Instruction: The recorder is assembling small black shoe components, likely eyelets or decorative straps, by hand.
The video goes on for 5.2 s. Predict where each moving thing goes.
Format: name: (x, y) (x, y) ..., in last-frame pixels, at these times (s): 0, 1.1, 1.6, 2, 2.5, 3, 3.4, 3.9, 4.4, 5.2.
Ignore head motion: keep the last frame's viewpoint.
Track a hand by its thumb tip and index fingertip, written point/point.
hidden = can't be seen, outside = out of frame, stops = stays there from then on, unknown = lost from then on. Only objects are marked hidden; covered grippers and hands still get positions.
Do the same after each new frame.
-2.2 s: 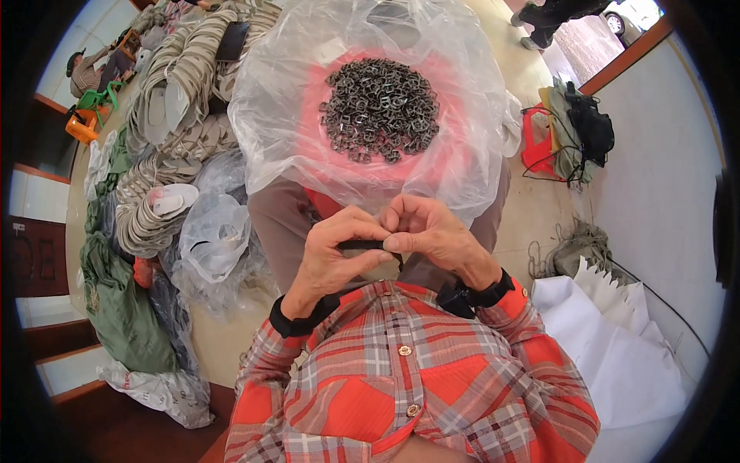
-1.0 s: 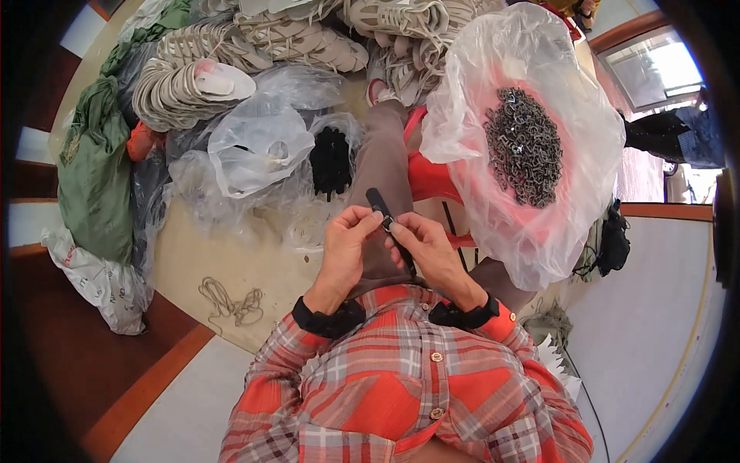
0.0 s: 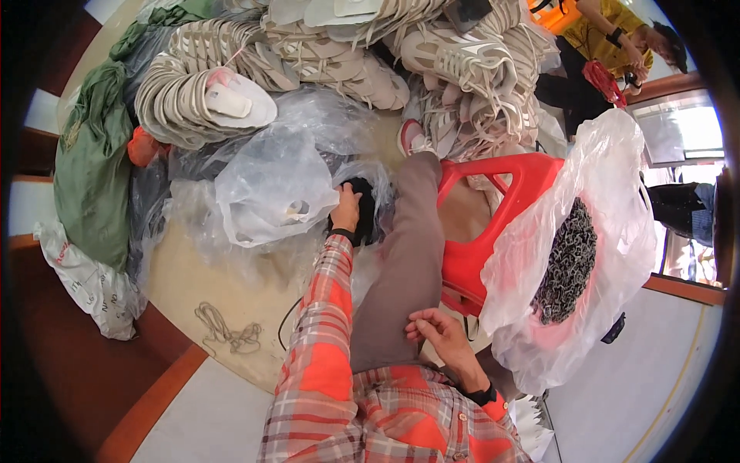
black strap: hidden hidden hidden hidden hidden (322, 284) (525, 395) (544, 420) (555, 372) (554, 360)
small metal buckle: hidden hidden hidden hidden hidden hidden hidden (541, 307) (558, 288) (556, 347)
white plastic bag of straps: (275, 190) (285, 191) (278, 152) (289, 165) (282, 172) (280, 182) stops
left hand: (356, 195)/(350, 188) (310, 179)/(320, 172) (235, 161)/(232, 147) (261, 141)/(260, 147) (265, 160)/(258, 153) (284, 315)/(289, 314) (480, 408)/(482, 407) (540, 313)/(548, 303) (561, 287)/(564, 278) (555, 347)/(566, 334)
right hand: (419, 322)/(412, 319) (338, 192)/(335, 196) (398, 138)/(387, 135) (371, 154)/(368, 148) (355, 230)/(353, 213) (473, 452)/(466, 439) (508, 424)/(514, 397) (542, 429)/(561, 402) (559, 374)/(557, 353) (559, 361)/(554, 347)

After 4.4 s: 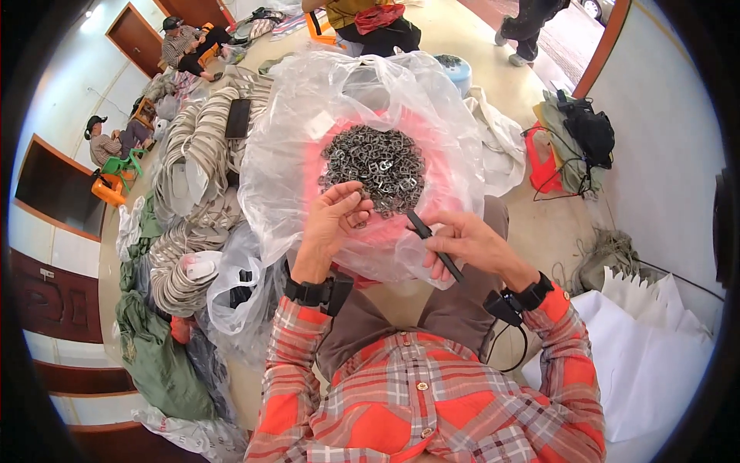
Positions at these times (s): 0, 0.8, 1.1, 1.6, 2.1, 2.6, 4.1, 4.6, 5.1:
black strap: (435, 245) (400, 240) (392, 248) (383, 258) (380, 246) (387, 241) (398, 246) (396, 260) (389, 261)
small metal buckle: (361, 194) (374, 232) (390, 249) (391, 257) (386, 252) (381, 247) (393, 254) (393, 267) (385, 266)
left hand: (356, 193)/(359, 185) (368, 232)/(372, 215) (382, 255)/(387, 236) (387, 264)/(386, 245) (378, 252)/(375, 233) (379, 250)/(378, 237) (389, 256)/(396, 245) (390, 269)/(396, 262) (387, 269)/(392, 260)
right hand: (431, 243)/(417, 230) (406, 236)/(393, 231) (399, 252)/(387, 246) (396, 257)/(401, 264) (383, 262)/(387, 240) (391, 245)/(392, 236) (392, 224)/(397, 252) (396, 235)/(413, 261) (385, 247)/(396, 266)

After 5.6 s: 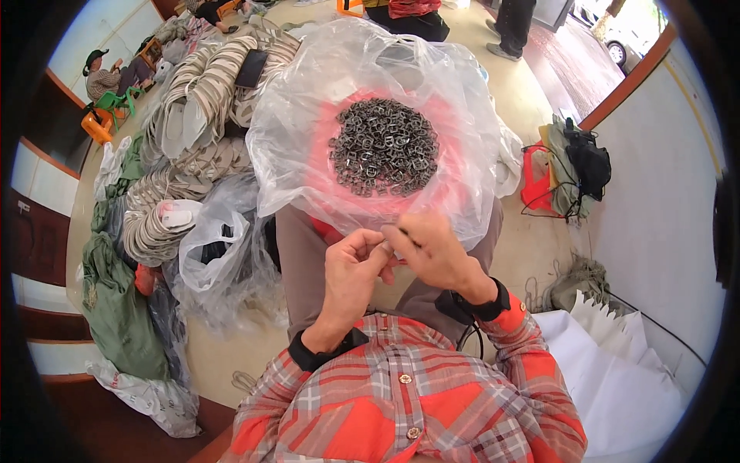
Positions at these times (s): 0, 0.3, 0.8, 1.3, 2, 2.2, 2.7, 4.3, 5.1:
black strap: (402, 233) (388, 260) (380, 249) (370, 239) (370, 236) (372, 243) (366, 250) hidden hidden
left hand: (389, 243)/(394, 238) (387, 260)/(390, 242) (372, 255)/(374, 238) (368, 249)/(366, 224) (376, 246)/(375, 228) (380, 256)/(382, 236) (379, 262)/(383, 241) (285, 236)/(281, 235) (309, 266)/(310, 266)
right hand: (387, 235)/(403, 242) (391, 285)/(404, 283) (392, 249)/(397, 232) (376, 239)/(369, 225) (386, 234)/(386, 223) (383, 242)/(387, 229) (385, 247)/(383, 252) (347, 290)/(349, 291) (347, 288)/(348, 290)

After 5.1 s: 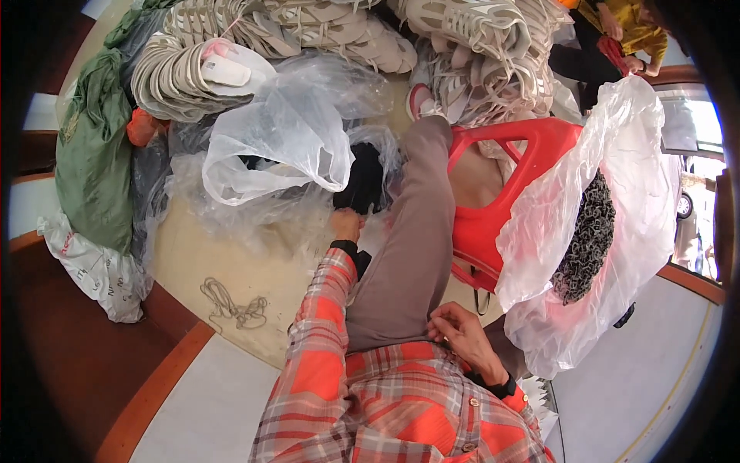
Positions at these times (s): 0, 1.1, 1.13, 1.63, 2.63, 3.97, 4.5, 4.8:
black strap: hidden hidden hidden hidden hidden (527, 378) (513, 366) (510, 363)
white plastic bag of straps: (277, 145) (277, 145) (277, 145) (277, 140) (276, 119) (271, 146) stops
left hand: (353, 208)/(354, 208) (372, 173)/(371, 155) (372, 170)/(370, 152) (343, 186)/(342, 180) (265, 74)/(264, 75) (540, 342)/(549, 325) (562, 234)/(565, 229) (578, 251)/(585, 242)
right hand: (438, 320)/(434, 318) (448, 304)/(446, 303) (448, 305)/(447, 303) (448, 312)/(445, 309) (449, 325)/(445, 323) (513, 393)/(523, 381) (508, 380)/(510, 360) (507, 375)/(508, 355)

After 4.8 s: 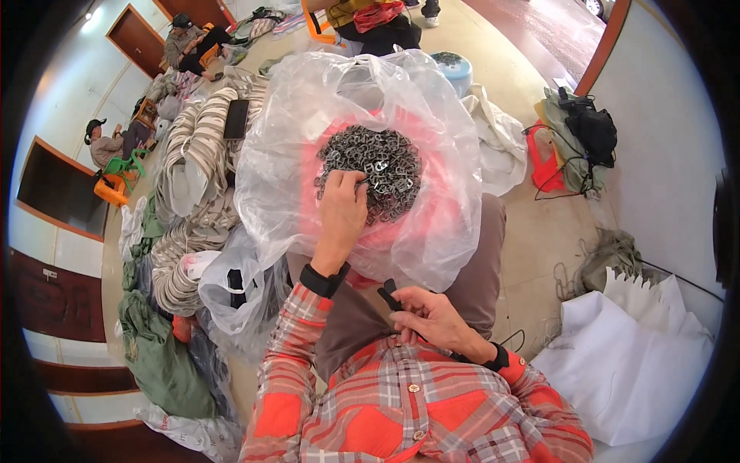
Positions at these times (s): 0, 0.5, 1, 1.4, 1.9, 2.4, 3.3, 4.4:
black strap: (394, 303) (397, 295) (397, 251) (382, 258) (380, 268) (371, 280) (382, 257) hidden
small metal buckle: hidden (381, 179) (352, 190) (358, 243) (366, 269) (376, 284) hidden hidden
left hand: (363, 185)/(361, 176) (382, 183)/(379, 174) (343, 194)/(348, 181) (354, 246)/(353, 223) (356, 269)/(362, 245) (370, 295)/(376, 273) (387, 268)/(374, 242) (382, 263)/(386, 259)
right hand: (396, 315)/(391, 299) (400, 310)/(394, 292) (397, 254)/(391, 236) (386, 267)/(377, 249) (390, 277)/(377, 265) (383, 285)/(381, 273) (381, 266)/(384, 255) (388, 279)/(389, 253)

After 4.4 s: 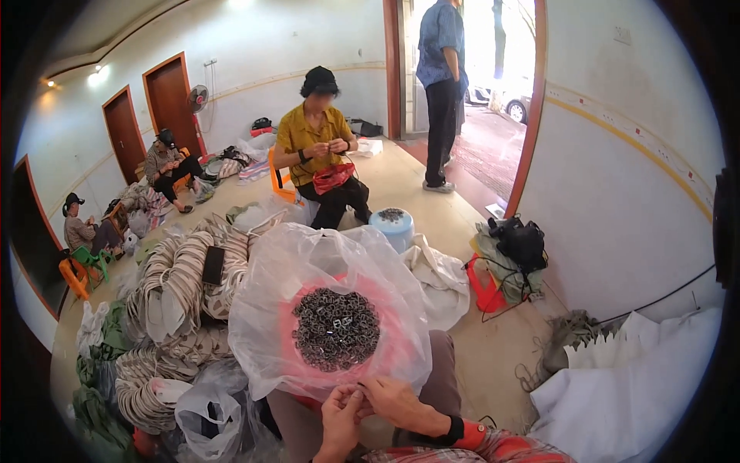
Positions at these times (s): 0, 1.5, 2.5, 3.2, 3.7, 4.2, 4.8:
black strap: hidden (371, 383) (361, 392) (363, 393) (370, 383) (370, 398) (372, 386)
left hand: (357, 393)/(360, 390) (368, 395)/(376, 389) (360, 400)/(368, 397) (359, 399)/(366, 394) (363, 398)/(367, 393) (366, 405)/(368, 402) (357, 401)/(369, 395)
right hand: (365, 403)/(362, 384) (364, 383)/(372, 385) (359, 399)/(363, 392) (364, 378)/(364, 389) (355, 388)/(367, 387) (370, 378)/(379, 389) (354, 390)/(368, 390)

